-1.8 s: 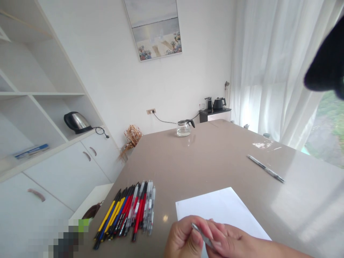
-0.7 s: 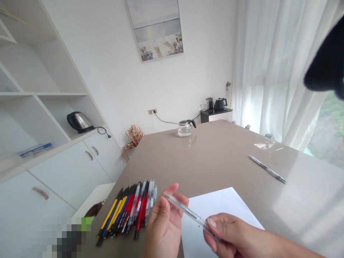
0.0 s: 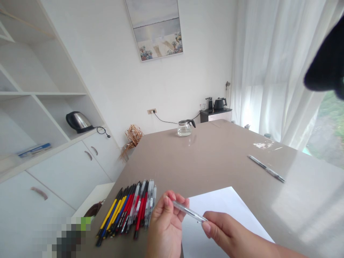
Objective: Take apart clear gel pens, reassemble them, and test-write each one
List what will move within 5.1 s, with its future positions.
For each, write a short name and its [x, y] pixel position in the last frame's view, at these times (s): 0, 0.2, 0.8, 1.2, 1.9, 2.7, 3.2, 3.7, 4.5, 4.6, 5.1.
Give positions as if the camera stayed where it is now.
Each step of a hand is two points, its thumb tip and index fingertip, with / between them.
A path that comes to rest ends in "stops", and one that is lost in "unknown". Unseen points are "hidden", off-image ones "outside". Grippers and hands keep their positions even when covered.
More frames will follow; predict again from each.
clear gel pen barrel: [192, 214] [191, 215] [194, 218] [191, 212] [192, 215] [191, 197] [201, 199] [206, 200] [203, 197] [200, 195] [203, 199]
left hand: [172, 197]/[174, 199] [171, 196]/[175, 196] [176, 201]/[178, 206] [173, 197]/[179, 197] [172, 197]/[176, 200] [191, 205]/[197, 202] [189, 207]/[192, 199] [193, 208]/[195, 212] [187, 203]/[190, 209] [186, 203]/[188, 205] [187, 206]/[189, 209]
right hand: [204, 225]/[216, 243] [204, 227]/[216, 247] [208, 223]/[217, 252] [206, 221]/[209, 242] [205, 216]/[210, 238] [210, 200]/[207, 206] [221, 183]/[220, 196] [222, 183]/[236, 199] [222, 183]/[232, 201] [221, 183]/[232, 200] [221, 186]/[236, 203]

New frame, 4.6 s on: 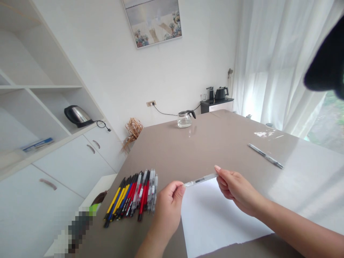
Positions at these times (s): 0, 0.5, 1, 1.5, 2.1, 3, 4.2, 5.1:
clear gel pen barrel: [199, 181] [201, 184] [201, 182] [209, 202] [193, 197] [192, 191] [188, 185] [182, 185]
left hand: [185, 188]/[187, 190] [185, 190]/[188, 193] [189, 188]/[196, 201] [181, 187]/[187, 176] [181, 184]/[185, 187] [179, 175]/[185, 176] [168, 171]/[174, 169] [167, 170]/[173, 170]

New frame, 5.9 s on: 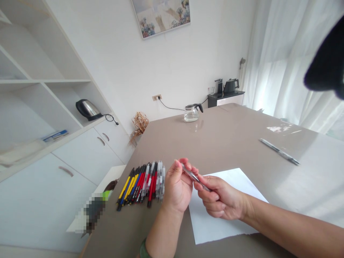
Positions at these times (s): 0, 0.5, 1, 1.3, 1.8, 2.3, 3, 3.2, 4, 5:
clear gel pen barrel: [197, 180] [192, 175] [191, 175] [193, 173] [198, 168] [201, 169] [203, 177] [204, 174] [205, 169] [201, 175]
left hand: [179, 161]/[186, 160] [180, 161]/[182, 164] [179, 161]/[182, 163] [177, 160]/[180, 161] [177, 160]/[178, 157] [177, 160]/[179, 157] [179, 160]/[181, 156] [186, 163]/[191, 159] [206, 173]/[205, 171] [208, 174]/[210, 175]
right hand: [200, 175]/[205, 189] [196, 177]/[199, 190] [197, 177]/[198, 189] [197, 175]/[200, 181] [209, 166]/[207, 167] [209, 165]/[205, 172] [207, 175]/[206, 181] [207, 172]/[207, 180] [215, 158]/[211, 160] [221, 151]/[217, 153]

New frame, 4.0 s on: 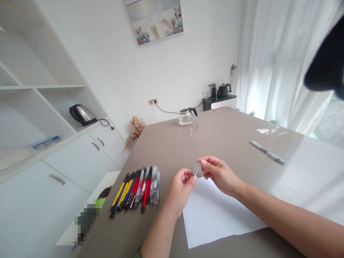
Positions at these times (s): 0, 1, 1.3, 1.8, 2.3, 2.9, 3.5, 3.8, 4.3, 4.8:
clear gel pen barrel: [195, 173] [192, 179] [192, 179] [163, 175] [159, 176] [162, 176] [173, 174] stops
frosted pen grip section: [198, 166] [202, 163] [206, 158] [193, 172] [178, 171] [178, 168] stops
small pen spring: hidden hidden hidden hidden hidden hidden [182, 153] [183, 156] [185, 161] [186, 166]
black ink refill: hidden [196, 173] [198, 173] [161, 158] [155, 160] [160, 160] [175, 165] stops
left hand: [196, 177]/[196, 175] [198, 178]/[201, 178] [197, 178]/[201, 180] [164, 164]/[169, 163] [159, 166]/[165, 164] [163, 167]/[168, 165] [176, 170]/[179, 170] [173, 169]/[177, 170] [173, 169]/[177, 170] [174, 170]/[179, 171]
right hand: [204, 162]/[201, 164] [209, 155]/[206, 157] [215, 150]/[210, 150] [190, 161]/[191, 163] [175, 165]/[179, 163] [179, 157]/[179, 158] [184, 154]/[185, 159] [190, 165]/[193, 168] [187, 164]/[191, 166] [184, 161]/[185, 166]

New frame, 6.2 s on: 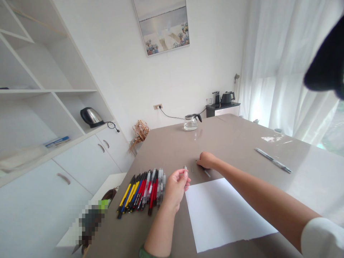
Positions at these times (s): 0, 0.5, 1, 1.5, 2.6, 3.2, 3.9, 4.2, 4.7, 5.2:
clear gel pen barrel: [183, 176] [193, 178] [204, 166] [202, 178] [186, 175] [186, 176] [194, 177] [190, 174] stops
small translucent pen clicker piece: hidden hidden hidden hidden hidden hidden [201, 177] [209, 166] [221, 163] [220, 163]
left hand: [187, 173]/[188, 172] [194, 176]/[193, 179] [186, 170]/[192, 171] [201, 180]/[201, 182] [195, 176]/[194, 178] [195, 176]/[195, 179] [202, 178]/[202, 183] [197, 175]/[200, 177] [195, 175]/[198, 177] [194, 175]/[197, 177]
right hand: [199, 163]/[202, 164] [197, 173]/[197, 179] [213, 166]/[213, 167] [211, 168]/[208, 172] [213, 164]/[212, 162] [212, 163]/[213, 164] [205, 179]/[204, 179] [212, 167]/[213, 170] [221, 164]/[224, 163] [221, 161]/[223, 162]

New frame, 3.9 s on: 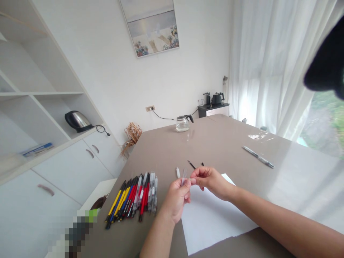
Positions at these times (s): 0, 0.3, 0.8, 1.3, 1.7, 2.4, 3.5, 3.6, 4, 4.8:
clear gel pen barrel: [183, 179] [179, 176] [178, 175] [178, 175] [186, 180] [227, 162] [222, 159] [222, 159] [222, 159] [222, 155]
small translucent pen clicker piece: [192, 178] [199, 166] [211, 162] stops
left hand: [190, 179]/[191, 185] [185, 177]/[189, 179] [183, 177]/[187, 178] [183, 177]/[187, 179] [193, 180]/[195, 185] [198, 210]/[191, 196] [198, 209]/[192, 196] [199, 209]/[192, 195] [198, 206]/[193, 194] [197, 204]/[194, 194]
right hand: [193, 181]/[193, 181] [200, 168]/[202, 170] [211, 164]/[214, 162] [211, 161]/[213, 161] [191, 176]/[190, 178] [221, 157]/[225, 158] [227, 186]/[224, 184] [228, 185]/[224, 183] [231, 185]/[225, 182] [224, 156]/[228, 156]

